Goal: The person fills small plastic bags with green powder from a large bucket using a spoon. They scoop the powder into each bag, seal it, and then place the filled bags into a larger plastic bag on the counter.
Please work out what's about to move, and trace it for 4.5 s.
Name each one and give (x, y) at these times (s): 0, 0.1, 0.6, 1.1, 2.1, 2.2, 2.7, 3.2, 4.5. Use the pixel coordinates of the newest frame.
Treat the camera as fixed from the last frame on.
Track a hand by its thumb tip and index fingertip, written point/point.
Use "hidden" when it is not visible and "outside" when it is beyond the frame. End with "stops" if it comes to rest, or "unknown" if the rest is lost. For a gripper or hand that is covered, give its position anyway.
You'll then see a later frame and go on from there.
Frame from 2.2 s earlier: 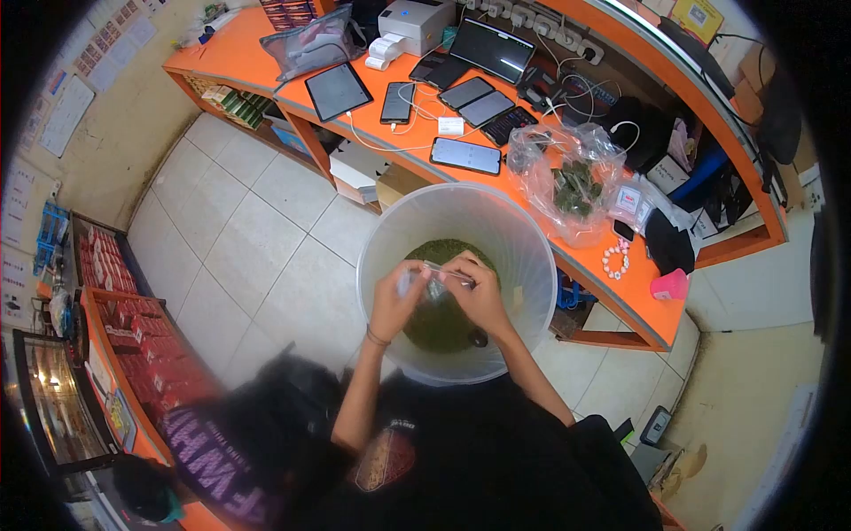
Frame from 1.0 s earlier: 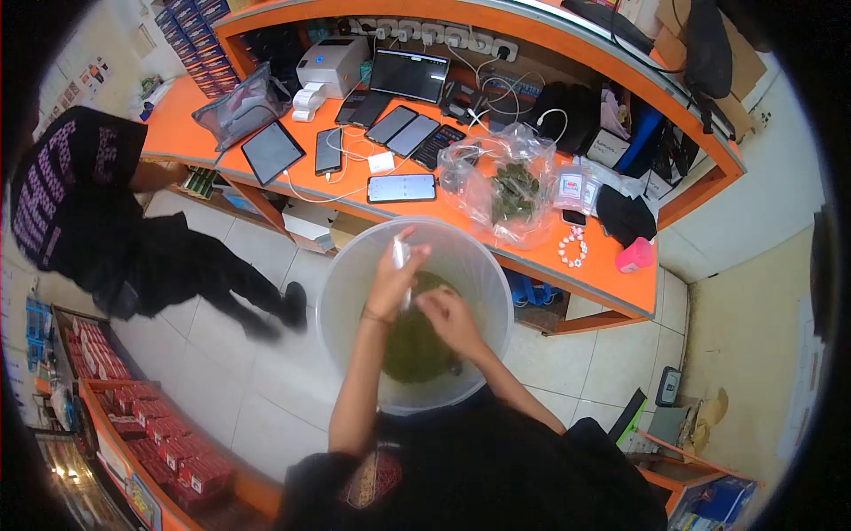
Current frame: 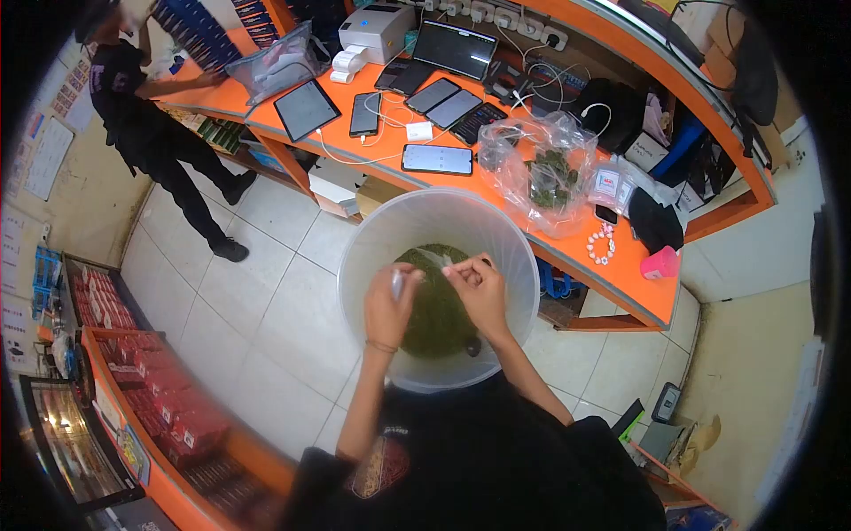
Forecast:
black long-handled spoon: (472, 344) (472, 344) (472, 344) (472, 344) (472, 344) (472, 344) (472, 344) hidden (448, 278)
stack of small plastic bags: (398, 283) (409, 288) (398, 285) (385, 286) (398, 286) (410, 292) (409, 299) (364, 284) (358, 284)
small clear zip bag: (433, 259) (422, 264) (434, 275) (434, 264) (425, 263) (428, 268) (420, 275) (381, 268) (368, 264)
left hand: (400, 270)/(393, 255) (433, 277)/(427, 270) (425, 275)/(418, 271) (403, 262)/(377, 252) (415, 278)/(409, 267) (423, 283)/(415, 263) (432, 301)/(420, 264) (396, 274)/(362, 244) (387, 266)/(348, 242)
right hand: (453, 265)/(460, 267) (441, 276)/(449, 274) (438, 291)/(438, 280) (446, 275)/(447, 273) (439, 275)/(446, 270) (443, 273)/(450, 266) (433, 282)/(437, 272) (410, 271)/(401, 261) (448, 275)/(455, 272)

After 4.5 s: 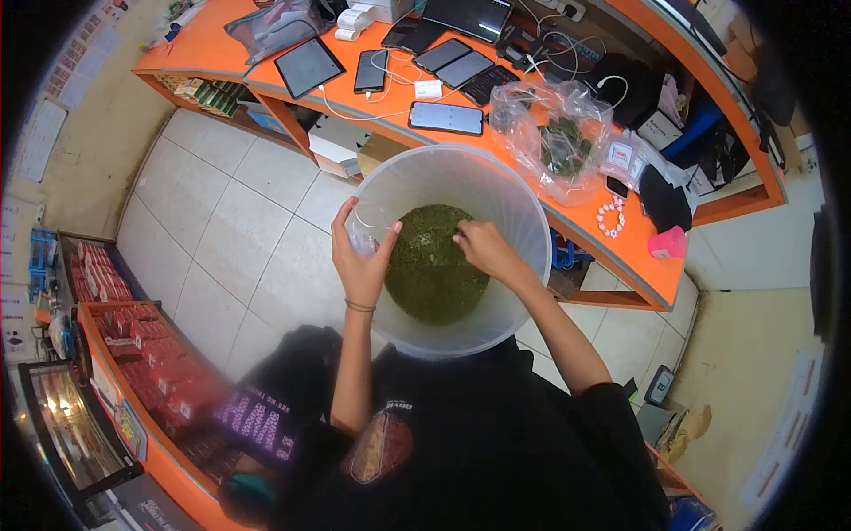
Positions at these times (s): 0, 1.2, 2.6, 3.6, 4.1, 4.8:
black long-handled spoon: (459, 238) (498, 205) (452, 200) hidden hidden hidden
stack of small plastic bags: (362, 242) (375, 238) (398, 250) (380, 243) (394, 256) (449, 158)
small clear zip bag: (374, 220) (393, 230) (417, 238) (421, 241) (428, 256) hidden
left hand: (394, 222)/(352, 197) (409, 229)/(365, 195) (429, 254)/(394, 197) (402, 228)/(403, 225) (419, 245)/(419, 241) (478, 152)/(463, 142)
right hand: (457, 235)/(464, 233) (554, 188)/(540, 186) (445, 254)/(420, 237) (435, 241)/(436, 242) (429, 244)/(430, 244) (460, 265)/(464, 264)

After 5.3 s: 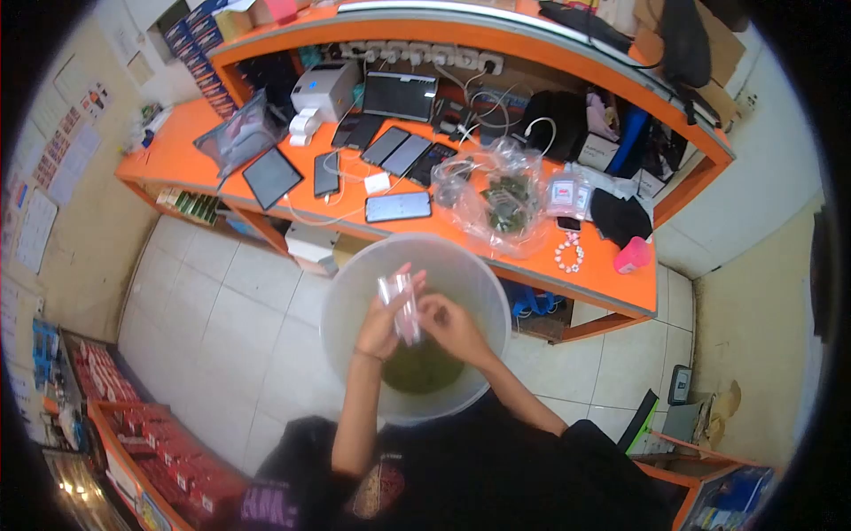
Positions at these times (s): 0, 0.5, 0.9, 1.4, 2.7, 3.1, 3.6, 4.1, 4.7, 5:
black long-handled spoon: hidden hidden hidden hidden hidden hidden (397, 366) (435, 300) (380, 334) (392, 323)
stack of small plastic bags: (400, 305) (389, 343) (376, 328) (391, 335) (384, 342) (334, 339) (331, 341) (341, 334) (356, 333) (357, 335)
small clear zip bag: hidden (407, 301) (396, 311) (398, 317) (398, 325) (349, 319) (339, 321) (353, 324) (372, 326) (372, 323)
left hand: (410, 284)/(408, 263) (394, 332)/(396, 306) (394, 317)/(394, 318) (406, 327)/(400, 326) (407, 339)/(386, 304) (358, 322)/(327, 301) (354, 322)/(319, 304) (364, 321)/(334, 302) (386, 329)/(336, 295) (386, 329)/(337, 295)
right hand: (416, 314)/(418, 307) (421, 302)/(418, 306) (411, 312)/(411, 313) (412, 319)/(417, 324) (405, 321)/(401, 303) (374, 302)/(381, 312) (390, 338)/(398, 354) (454, 262)/(442, 282) (399, 366)/(393, 351) (409, 362)/(407, 345)

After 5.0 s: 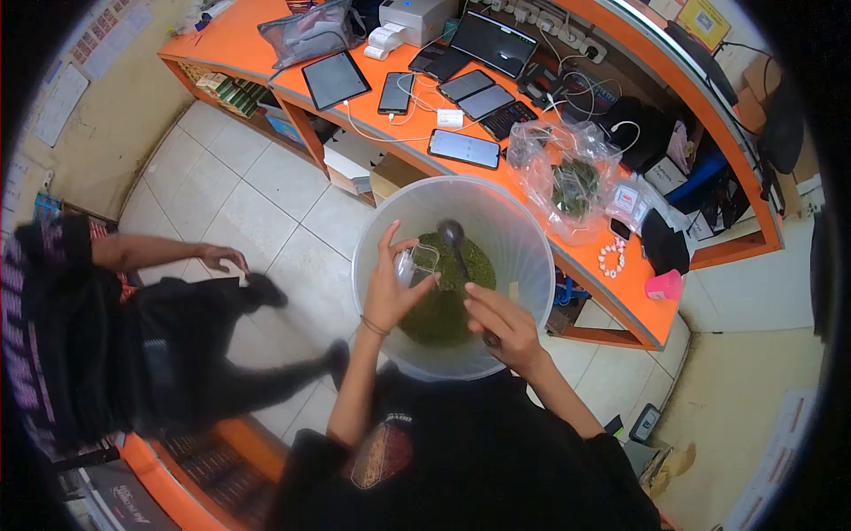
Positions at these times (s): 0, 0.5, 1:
small clear zip bag: (424, 260) (431, 268) (450, 268)
left hand: (436, 272)/(395, 218) (434, 279)/(412, 227) (440, 276)/(432, 264)
right hand: (464, 317)/(470, 298) (451, 277)/(443, 266) (447, 275)/(445, 270)

